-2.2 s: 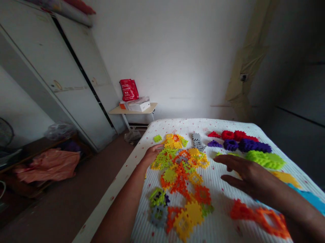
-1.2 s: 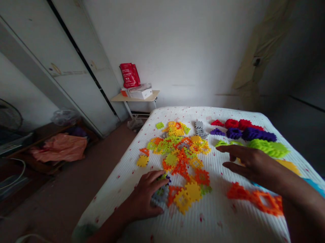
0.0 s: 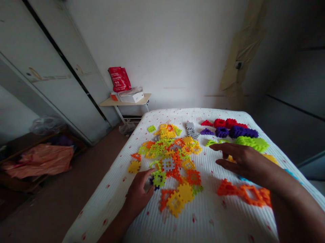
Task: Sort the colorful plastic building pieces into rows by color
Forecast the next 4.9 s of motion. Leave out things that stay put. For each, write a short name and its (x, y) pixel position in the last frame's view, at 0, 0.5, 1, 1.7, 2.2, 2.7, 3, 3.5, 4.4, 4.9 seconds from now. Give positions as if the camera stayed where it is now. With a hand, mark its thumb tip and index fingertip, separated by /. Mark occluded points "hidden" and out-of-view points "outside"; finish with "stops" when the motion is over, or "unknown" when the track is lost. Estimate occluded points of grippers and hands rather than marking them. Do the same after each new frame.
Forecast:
purple square frame piece: (153, 182) (153, 179) (173, 155) (196, 156) (193, 163) (193, 160) (194, 157) (192, 159) (224, 127) (223, 127)
left hand: (150, 184)/(154, 170) (155, 183)/(154, 168) (168, 156)/(163, 147) (185, 159)/(183, 157) (183, 161)/(185, 160) (180, 159)/(185, 156) (185, 159)/(185, 155) (188, 159)/(180, 151) (182, 153)/(177, 149) (181, 153)/(177, 149)
right hand: (219, 159)/(210, 147) (229, 156)/(220, 143) (210, 165)/(200, 153) (200, 160)/(196, 153) (200, 172)/(192, 159) (201, 170)/(193, 154) (199, 165)/(192, 151) (195, 167)/(189, 152) (227, 131)/(223, 121) (226, 133)/(222, 125)

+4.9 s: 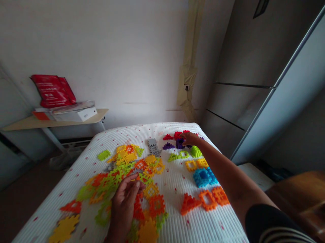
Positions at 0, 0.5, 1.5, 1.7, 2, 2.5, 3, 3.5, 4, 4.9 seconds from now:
solid yellow square piece: (149, 230) (149, 230) (149, 230) (149, 230) (144, 228) (144, 226) (154, 198) (148, 198) (153, 201) (216, 158)
left hand: (139, 182)/(135, 177) (134, 181)/(132, 177) outside/(146, 224) (131, 242)/(139, 220) (134, 242)/(135, 232) (129, 242)/(135, 231) (146, 201)/(144, 198) (142, 196)/(140, 197) (146, 199)/(145, 198) (140, 198)/(137, 194)
right hand: (184, 145)/(180, 138) (183, 142)/(178, 134) outside outside outside/(145, 234) outside/(143, 240) (158, 206)/(151, 198) (160, 216)/(151, 210) (159, 212)/(151, 196) (221, 163)/(214, 153)

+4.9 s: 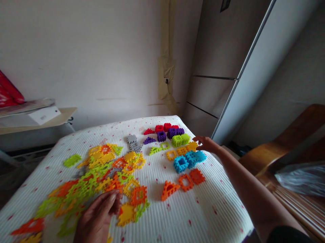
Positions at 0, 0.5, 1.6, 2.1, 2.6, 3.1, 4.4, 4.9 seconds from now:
yellow square lattice piece: (131, 187) (131, 187) (131, 187) (129, 188) (123, 187) (129, 172) (183, 146) (177, 142)
left hand: (115, 197)/(113, 193) (114, 196)/(113, 193) (113, 197)/(121, 192) (128, 199)/(129, 193) (122, 188)/(127, 189) (127, 180)/(125, 182) (122, 183)/(123, 182) (144, 171)/(144, 170)
right hand: (197, 149)/(192, 141) (196, 149)/(191, 142) (191, 139)/(190, 136) (185, 133)/(184, 128) (180, 137)/(178, 133) (142, 177)/(133, 167) (186, 152)/(181, 144) (181, 149)/(173, 139)

